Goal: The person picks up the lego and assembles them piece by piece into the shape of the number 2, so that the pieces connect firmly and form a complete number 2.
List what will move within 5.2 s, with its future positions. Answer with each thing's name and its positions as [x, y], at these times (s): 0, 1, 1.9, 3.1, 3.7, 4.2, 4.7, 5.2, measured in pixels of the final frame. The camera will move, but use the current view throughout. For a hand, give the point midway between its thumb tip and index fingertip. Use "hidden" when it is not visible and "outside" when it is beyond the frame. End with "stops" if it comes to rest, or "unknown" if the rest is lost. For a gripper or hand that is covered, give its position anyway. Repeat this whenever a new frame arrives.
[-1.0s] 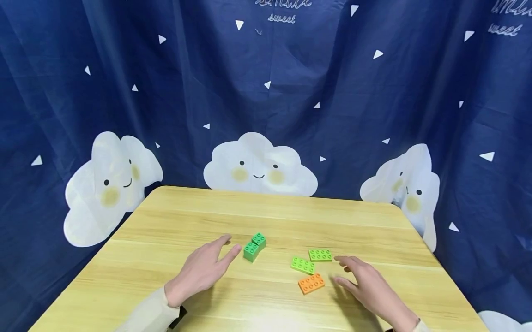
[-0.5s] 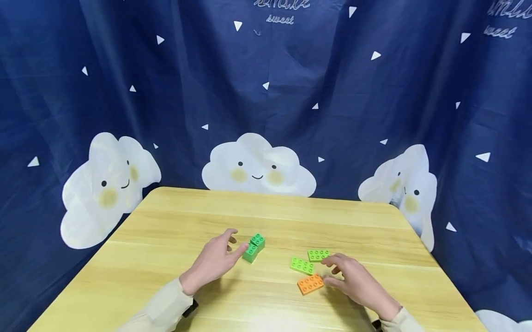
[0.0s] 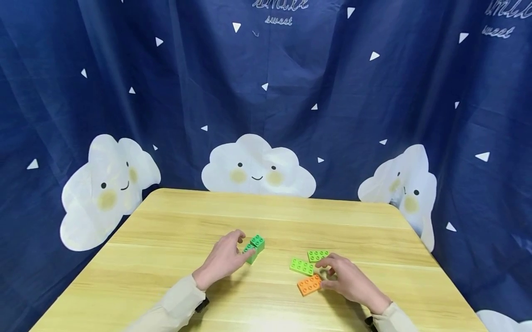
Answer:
green square lego brick: [250, 254] [250, 252] [253, 258] [271, 266] [276, 270] stops
orange lego plate: [309, 285] [304, 284] [293, 282] [284, 279] [283, 280] [285, 281] stops
left hand: [248, 246] [251, 256] [251, 262] [268, 267] [274, 272] stops
right hand: [316, 280] [307, 287] [296, 285] [286, 281] [285, 281] [285, 282] [285, 282] [285, 266]

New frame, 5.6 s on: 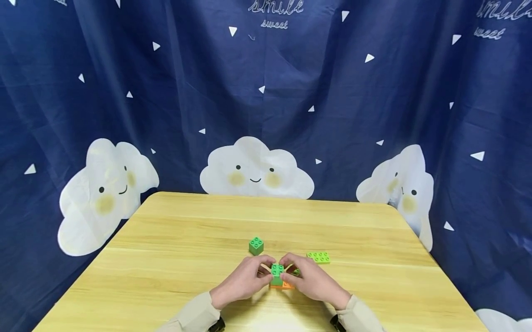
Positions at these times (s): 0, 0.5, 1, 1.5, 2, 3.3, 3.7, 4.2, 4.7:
right hand: [277, 273] [276, 273] [277, 276] [278, 277] [277, 277] [277, 276] [277, 277] [277, 278] [287, 265]

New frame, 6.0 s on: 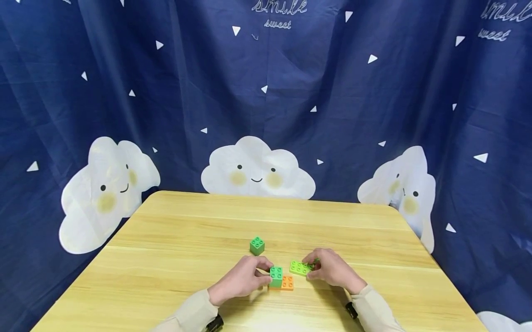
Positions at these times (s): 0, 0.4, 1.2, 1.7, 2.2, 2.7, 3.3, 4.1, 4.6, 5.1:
lime green lego plate: [301, 268] [301, 268] [301, 266] [299, 263] [296, 258] [294, 256] [288, 260] [284, 267] stops
left hand: [272, 278] [272, 276] [273, 275] [272, 266] [273, 258] [275, 261] [276, 262] [275, 270] stops
right hand: [304, 273] [305, 273] [304, 270] [304, 267] [300, 261] [297, 260] [292, 265] [288, 272] stops

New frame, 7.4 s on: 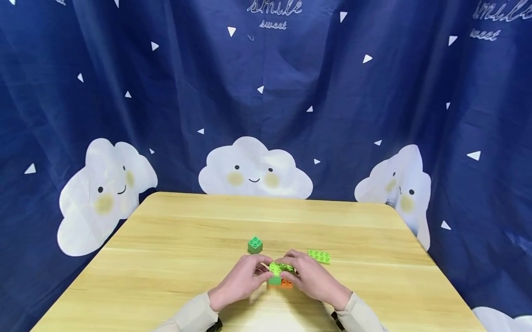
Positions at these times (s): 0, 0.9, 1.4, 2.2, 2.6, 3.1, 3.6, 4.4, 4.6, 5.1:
right hand: [275, 271] [276, 272] [276, 273] [281, 257] [278, 238] [266, 232] [258, 240] [254, 246] stops

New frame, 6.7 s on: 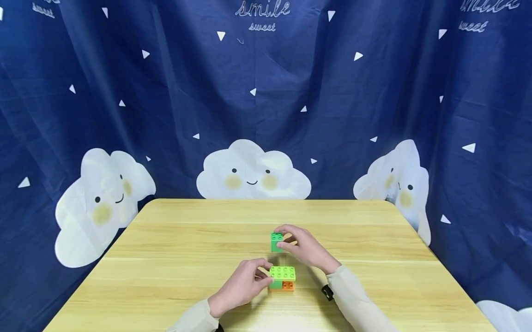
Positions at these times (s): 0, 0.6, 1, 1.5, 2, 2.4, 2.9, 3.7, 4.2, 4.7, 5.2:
green square lego brick: [277, 243] [284, 249] [289, 256] [288, 266] stops
right hand: [273, 240] [281, 247] [285, 255] [284, 264] stops

